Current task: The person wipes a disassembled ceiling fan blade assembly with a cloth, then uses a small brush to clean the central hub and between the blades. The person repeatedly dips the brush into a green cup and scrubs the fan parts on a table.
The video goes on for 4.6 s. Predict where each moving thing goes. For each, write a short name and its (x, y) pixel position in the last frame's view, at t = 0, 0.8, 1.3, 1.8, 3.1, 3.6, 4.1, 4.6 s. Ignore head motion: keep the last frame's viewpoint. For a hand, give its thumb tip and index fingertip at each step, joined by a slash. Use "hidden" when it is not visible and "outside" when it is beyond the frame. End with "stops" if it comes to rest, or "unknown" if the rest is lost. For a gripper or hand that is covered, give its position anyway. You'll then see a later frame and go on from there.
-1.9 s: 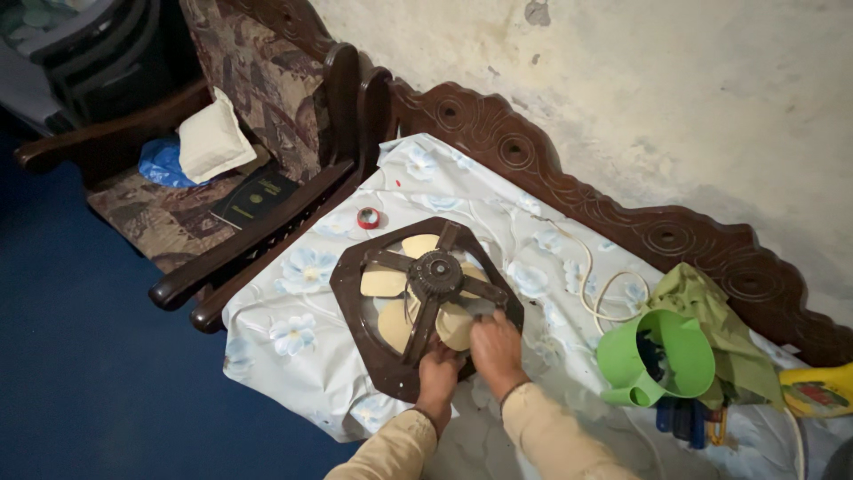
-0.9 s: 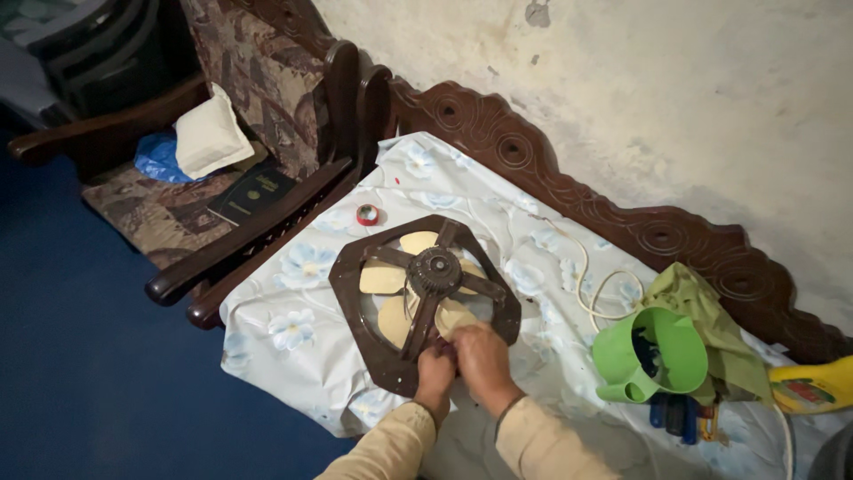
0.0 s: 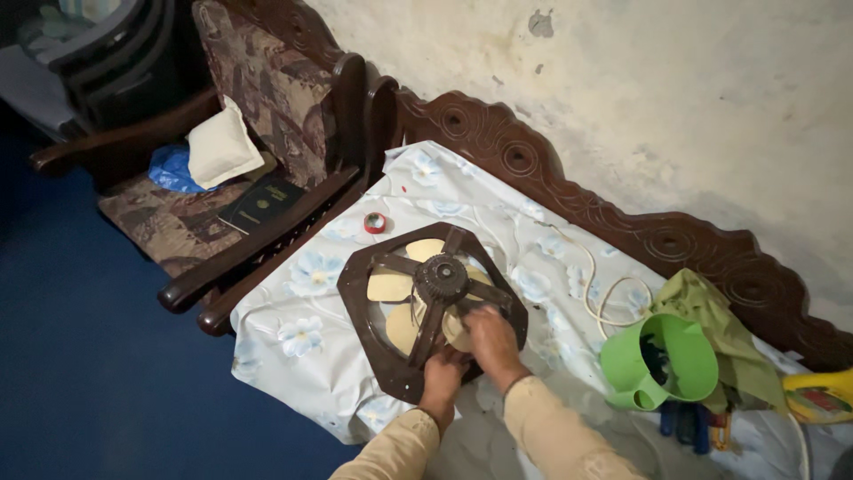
small grey scrubbing brush: (465, 313) (456, 318) (490, 321) (490, 312) (454, 320) (456, 314) (459, 328) hidden
left hand: (462, 353)/(467, 339) (462, 356)/(465, 345) (470, 369)/(465, 336) (473, 375)/(450, 355) (465, 357)/(460, 332) stops
right hand: (472, 326)/(468, 327) (457, 337)/(455, 334) (502, 333)/(496, 321) (498, 319)/(495, 306) (458, 334)/(457, 336) (463, 332)/(460, 333) (467, 342)/(462, 330) (469, 342)/(467, 331)

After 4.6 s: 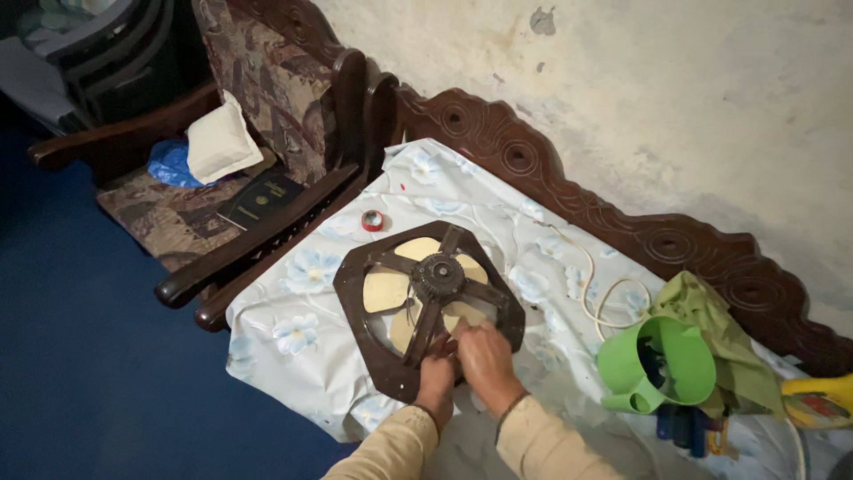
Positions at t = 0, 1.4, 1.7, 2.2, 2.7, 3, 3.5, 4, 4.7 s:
small grey scrubbing brush: hidden hidden hidden (483, 330) (475, 315) (445, 325) (448, 327) (497, 331) (677, 365)
left hand: (458, 353)/(452, 331) (458, 357)/(454, 333) (457, 360)/(452, 332) (468, 367)/(466, 335) (465, 364)/(454, 352) (449, 346)/(449, 345) (452, 349)/(447, 340) (471, 363)/(452, 342) (651, 399)/(649, 371)
right hand: (466, 339)/(465, 328) (485, 323)/(485, 328) (479, 324)/(480, 328) (498, 334)/(489, 333) (479, 316)/(473, 311) (455, 327)/(453, 329) (459, 329)/(459, 333) (509, 339)/(502, 329) (725, 392)/(723, 375)

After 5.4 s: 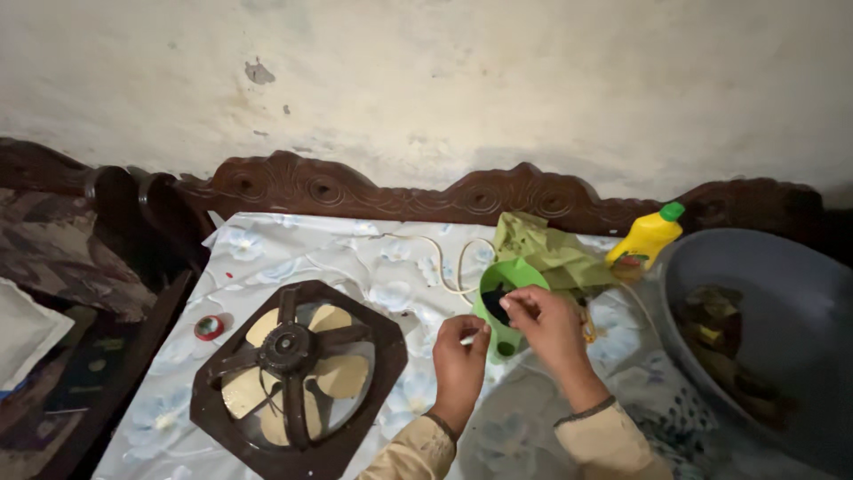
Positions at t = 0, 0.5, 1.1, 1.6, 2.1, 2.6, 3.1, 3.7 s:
wet brownish cloth: (720, 344) (720, 344) (751, 347) (779, 317) (728, 319) (806, 306) (819, 301) (829, 325)
left hand: (487, 330)/(481, 320) (499, 343)/(483, 302) (688, 353)/(690, 321) (719, 336)/(711, 306) (685, 357)/(680, 319) (801, 333)/(750, 286) (708, 286)/(739, 306) (768, 268)/(781, 286)
right hand: (507, 305)/(508, 300) (502, 320)/(501, 297) (731, 321)/(729, 299) (719, 360)/(715, 324) (703, 353)/(700, 310) (802, 283)/(781, 274) (820, 296)/(818, 277) (807, 290)/(799, 281)

